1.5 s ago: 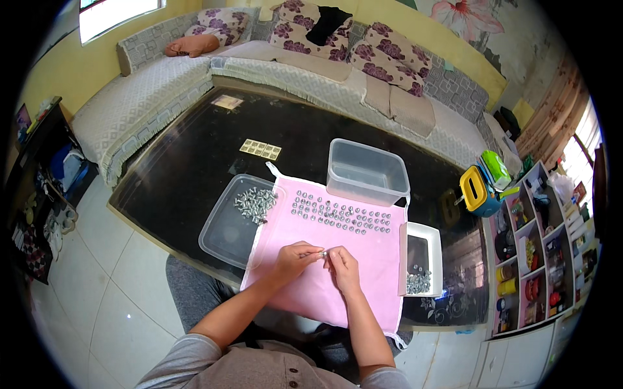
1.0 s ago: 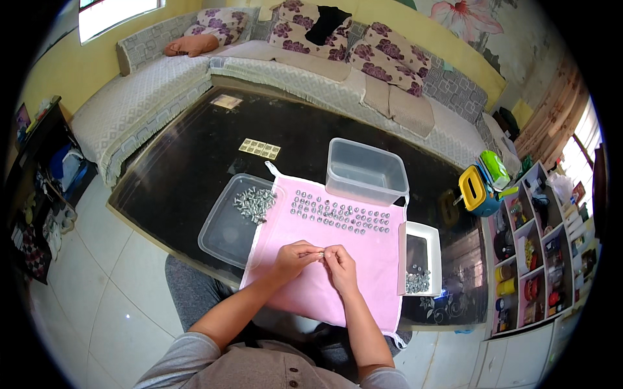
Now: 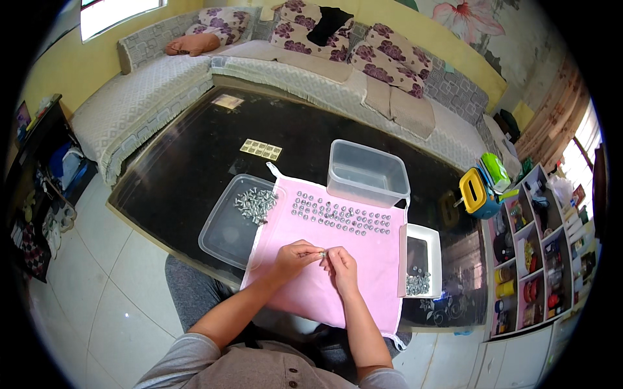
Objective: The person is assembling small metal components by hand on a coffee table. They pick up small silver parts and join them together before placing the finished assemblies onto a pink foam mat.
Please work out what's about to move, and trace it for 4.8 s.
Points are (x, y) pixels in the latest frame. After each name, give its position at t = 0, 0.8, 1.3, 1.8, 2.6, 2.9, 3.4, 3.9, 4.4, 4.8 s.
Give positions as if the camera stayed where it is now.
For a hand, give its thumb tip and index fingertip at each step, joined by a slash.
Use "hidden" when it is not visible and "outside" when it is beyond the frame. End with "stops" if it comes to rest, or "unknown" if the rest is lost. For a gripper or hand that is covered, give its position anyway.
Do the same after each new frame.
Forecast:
small silver bolt: (321, 254) (321, 254) (322, 255) (322, 255) (323, 257) (322, 256) (321, 254) (362, 235) (371, 234) (370, 234)
small silver nut: (323, 254) (323, 254) (324, 255) (324, 255) (324, 257) (323, 256) (322, 254) (362, 236) (371, 235) (370, 235)
left hand: (320, 257)/(322, 250) (319, 256)/(322, 250) (319, 257)/(322, 250) (320, 258)/(323, 251) (321, 260)/(323, 252) (321, 260)/(322, 252) (320, 259)/(321, 252) (308, 245)/(309, 236) (306, 245)/(307, 237) (308, 246)/(310, 241)
right hand: (330, 250)/(323, 256) (331, 250)/(324, 256) (330, 249)/(323, 257) (330, 248)/(322, 260) (329, 249)/(321, 260) (329, 249)/(321, 263) (327, 248)/(320, 262) (361, 241)/(364, 240) (376, 241)/(377, 236) (419, 266)/(422, 261)

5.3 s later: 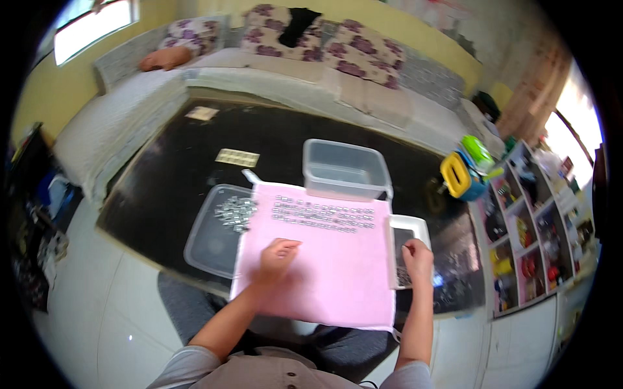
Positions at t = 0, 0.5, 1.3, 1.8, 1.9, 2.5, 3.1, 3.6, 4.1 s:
small silver bolt: hidden hidden (238, 223) (302, 242) (303, 241) (305, 248) (305, 250) (308, 253) (310, 253)
small silver nut: (369, 257) (325, 255) (327, 251) (308, 251) (307, 250) (308, 248) (308, 249) (310, 253) (312, 253)
left hand: (295, 250)/(297, 243) (258, 241)/(258, 233) (237, 227)/(239, 226) (297, 242)/(303, 241) (297, 241)/(304, 240) (303, 249)/(305, 244) (305, 254)/(306, 246) (306, 256)/(308, 250) (307, 257)/(309, 251)
right hand: (403, 249)/(405, 246) (328, 259)/(328, 255) (328, 257)/(329, 253) (310, 255)/(311, 251) (307, 254)/(309, 250) (310, 251)/(311, 245) (312, 250)/(311, 247) (313, 245)/(311, 259) (315, 249)/(312, 258)

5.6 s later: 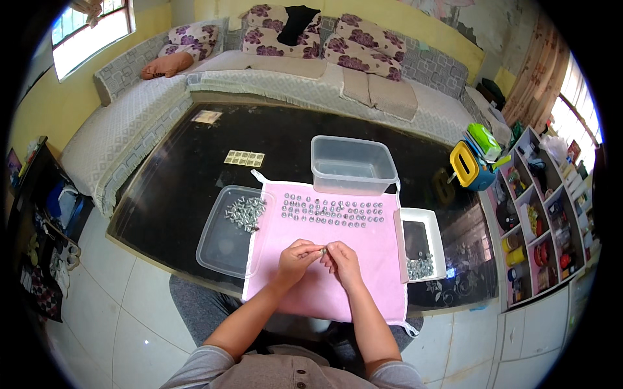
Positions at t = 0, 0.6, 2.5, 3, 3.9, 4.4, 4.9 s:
small silver bolt: (322, 250) (321, 252) (323, 254) (322, 252) (373, 226) stops
small silver nut: (324, 250) (323, 252) (325, 254) (323, 252) (373, 227) stops
right hand: (329, 245)/(325, 253) (328, 245)/(323, 255) (327, 246)/(323, 262) (327, 245)/(321, 261) (374, 226)/(375, 222) (380, 230)/(379, 227) (422, 255)/(423, 252)

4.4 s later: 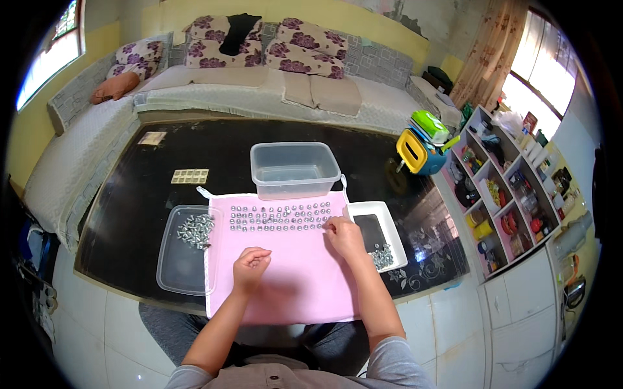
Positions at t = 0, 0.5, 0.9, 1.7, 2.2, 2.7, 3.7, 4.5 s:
small silver bolt: hidden hidden hidden (182, 238) (254, 258) (265, 261) stops
small silver nut: hidden (379, 250) (355, 255) (296, 262) (282, 259) (268, 261) stops
left hand: (269, 259)/(269, 254) (271, 260)/(272, 255) (275, 259)/(276, 254) (183, 241)/(179, 236) (252, 262)/(250, 259) (264, 267)/(263, 263) stops
right hand: (332, 229)/(331, 226) (381, 247)/(382, 244) (345, 241)/(345, 240) (299, 263)/(298, 260) (284, 261)/(284, 258) (271, 263)/(270, 260) (267, 257)/(273, 268) (268, 261)/(270, 266)

